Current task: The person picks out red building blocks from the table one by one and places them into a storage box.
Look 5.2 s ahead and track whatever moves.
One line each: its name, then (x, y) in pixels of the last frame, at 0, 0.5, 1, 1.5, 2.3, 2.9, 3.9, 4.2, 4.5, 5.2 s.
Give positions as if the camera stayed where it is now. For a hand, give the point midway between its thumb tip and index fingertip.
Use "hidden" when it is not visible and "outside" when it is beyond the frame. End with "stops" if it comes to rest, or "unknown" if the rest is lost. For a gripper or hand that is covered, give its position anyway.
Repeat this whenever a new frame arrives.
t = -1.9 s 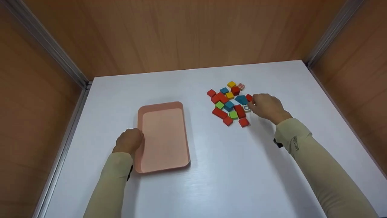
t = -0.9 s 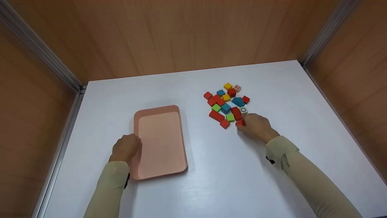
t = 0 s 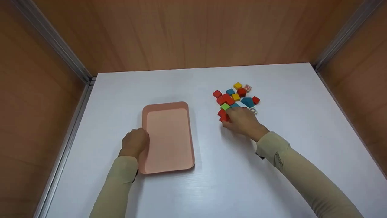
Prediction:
red square block: (224, 119) (201, 128) (182, 144) (181, 154) stops
right hand: (222, 123) (198, 132) (180, 145) (178, 155) (177, 156) (190, 132) (249, 113) (245, 118) (244, 118) (247, 117)

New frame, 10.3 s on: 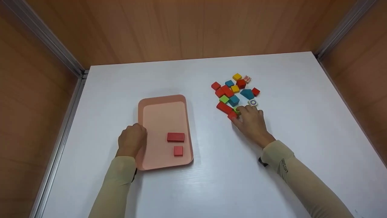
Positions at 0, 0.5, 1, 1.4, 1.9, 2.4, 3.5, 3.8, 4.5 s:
red square block: (232, 116) (232, 116) (230, 116) (218, 113) (193, 111) (180, 116) (179, 125) stops
right hand: (231, 115) (229, 117) (226, 117) (214, 114) (190, 112) (176, 116) (175, 126) (175, 126) (196, 111)

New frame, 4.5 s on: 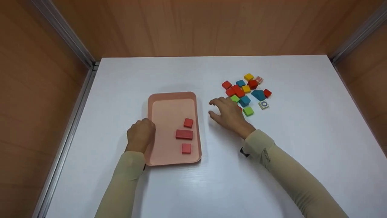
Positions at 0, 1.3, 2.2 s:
red rectangular block: hidden (234, 107) (217, 103)
right hand: (206, 109) (233, 110) (216, 107)

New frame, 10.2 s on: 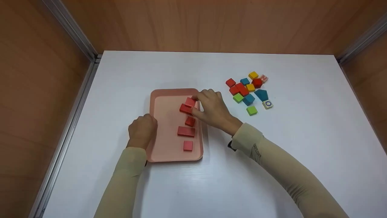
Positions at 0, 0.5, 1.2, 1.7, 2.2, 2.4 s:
red square block: (190, 102) (179, 110) (178, 119) stops
right hand: (190, 104) (179, 110) (178, 119) (178, 117) (191, 101) (200, 94)

